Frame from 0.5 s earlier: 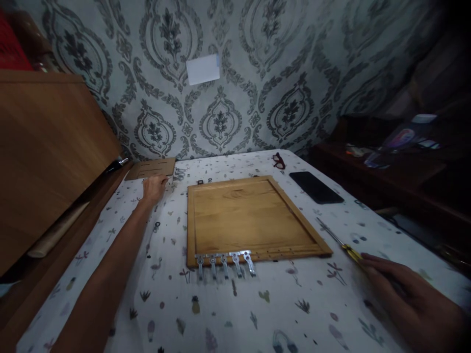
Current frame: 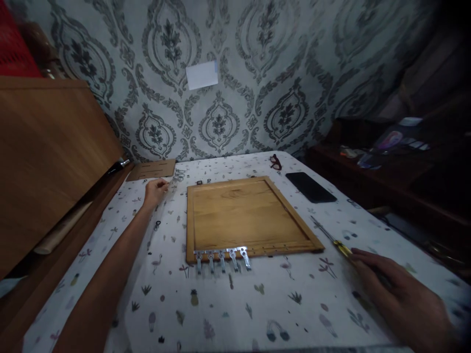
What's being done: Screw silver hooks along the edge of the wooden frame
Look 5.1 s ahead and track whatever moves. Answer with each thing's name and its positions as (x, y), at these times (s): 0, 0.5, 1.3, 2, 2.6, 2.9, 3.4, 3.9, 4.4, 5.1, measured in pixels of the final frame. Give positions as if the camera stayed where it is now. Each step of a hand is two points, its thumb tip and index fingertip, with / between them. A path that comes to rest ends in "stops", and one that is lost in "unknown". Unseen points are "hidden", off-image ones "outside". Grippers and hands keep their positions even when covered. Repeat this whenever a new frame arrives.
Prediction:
silver hook: (163, 186) (189, 239) outside outside (264, 261) (262, 256) (258, 253) stops
left hand: (171, 181)/(168, 179) (189, 244)/(180, 240) outside (256, 319)/(249, 305) (241, 235)/(242, 236) (245, 241)/(244, 246) (248, 244)/(246, 249) stops

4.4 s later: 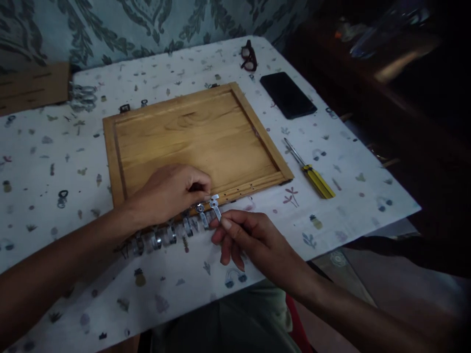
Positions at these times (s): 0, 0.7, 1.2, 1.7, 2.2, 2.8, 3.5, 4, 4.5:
left hand: (205, 196)/(199, 203) (205, 196)/(200, 204) (208, 195)/(199, 205) (209, 194)/(201, 205) (210, 197)/(201, 210) (208, 197)/(201, 210) (211, 196)/(200, 210) (212, 195)/(202, 209) (217, 196)/(203, 210)
right hand: (217, 218)/(212, 233) (217, 220)/(221, 243) (217, 217)/(220, 241) (218, 216)/(219, 241) (218, 216)/(219, 242) (218, 218)/(218, 242) (220, 218)/(220, 242) (222, 217)/(222, 242) (297, 214)/(284, 203)

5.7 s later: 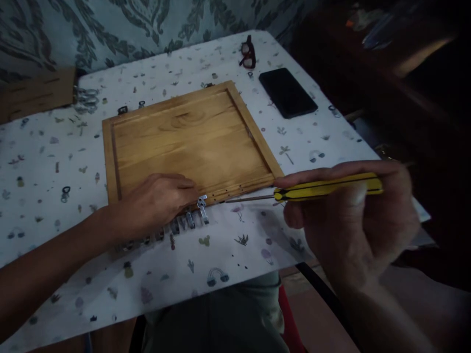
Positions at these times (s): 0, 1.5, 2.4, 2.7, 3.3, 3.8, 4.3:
yellow-handled screwdriver: (302, 192) (244, 190) (244, 190) (246, 188) (250, 186) (264, 183) (270, 184)
left hand: (196, 199)/(193, 207) (198, 213)/(193, 198) (193, 223)/(189, 203) (197, 224)/(190, 200) (208, 220)/(198, 203) (205, 219)/(199, 206) (212, 215)/(199, 201)
right hand: (341, 178)/(335, 179) (252, 185)/(255, 183) (245, 196)/(251, 174) (246, 196)/(251, 173) (247, 193)/(248, 178) (255, 194)/(267, 171) (261, 194)/(265, 179)

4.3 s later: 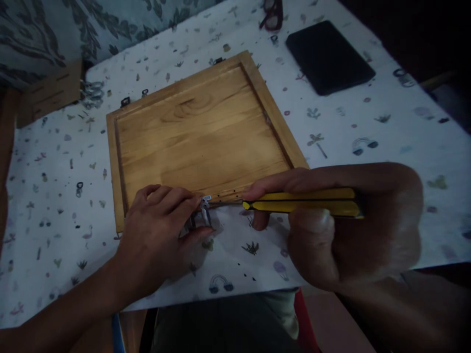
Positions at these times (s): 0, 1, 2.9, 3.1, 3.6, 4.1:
yellow-handled screwdriver: (280, 203) (280, 205) hidden (248, 206) (254, 211) (261, 210)
left hand: (213, 221)/(201, 202) (210, 220)/(201, 202) (134, 185)/(138, 172) (177, 218)/(167, 184) (212, 225)/(199, 203) (211, 223)/(199, 207)
right hand: (269, 209)/(275, 190) (265, 214)/(264, 189) unknown

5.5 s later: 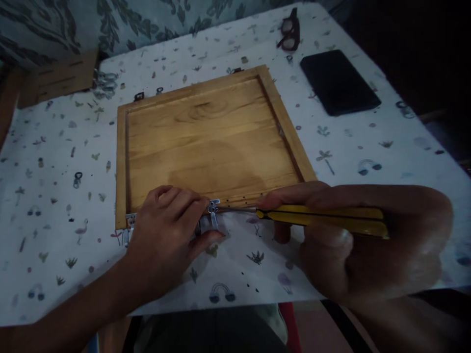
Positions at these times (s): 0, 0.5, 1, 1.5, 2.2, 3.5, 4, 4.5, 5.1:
yellow-handled screwdriver: (296, 215) (278, 198) (291, 203) (295, 207) (281, 201) (252, 216) (250, 214) (255, 216) (266, 226)
small screw: (212, 206) (206, 191) (222, 204) (232, 208) (215, 204) hidden hidden hidden hidden
left hand: (222, 228)/(209, 208) (221, 223)/(207, 203) (228, 228)/(209, 205) (228, 230)/(207, 203) (224, 231)/(205, 201) (97, 118)/(87, 108) (96, 113)/(85, 105) (100, 115)/(93, 108) (196, 202)/(189, 200)
right hand: (294, 217)/(290, 202) (273, 211)/(275, 197) (275, 203)/(284, 196) (276, 209)/(294, 204) (270, 204)/(278, 197) (259, 207)/(252, 194) (257, 201)/(255, 192) (265, 215)/(263, 189) (271, 224)/(271, 205)

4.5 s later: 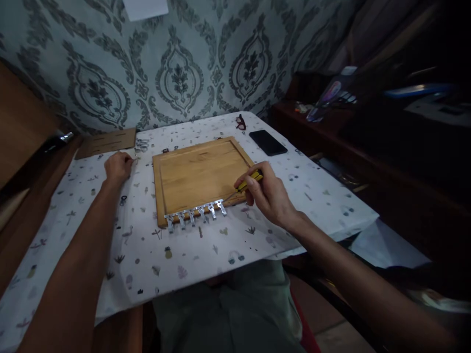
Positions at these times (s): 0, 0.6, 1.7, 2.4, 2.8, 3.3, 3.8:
yellow-handled screwdriver: (244, 185) (248, 187) (245, 189) (247, 188) (249, 189) (253, 187) (256, 187)
left hand: (139, 160)/(134, 157) (216, 194)/(209, 198) (219, 204)/(217, 207) (222, 203)/(217, 202) (225, 202)/(218, 204) (221, 202)/(224, 200) (220, 216)/(225, 203)
right hand: (245, 177)/(245, 178) (248, 183)/(248, 181) (250, 184)/(252, 182) (251, 184)/(253, 183) (252, 186)/(251, 182) (255, 188)/(254, 184) (257, 186)/(256, 184)

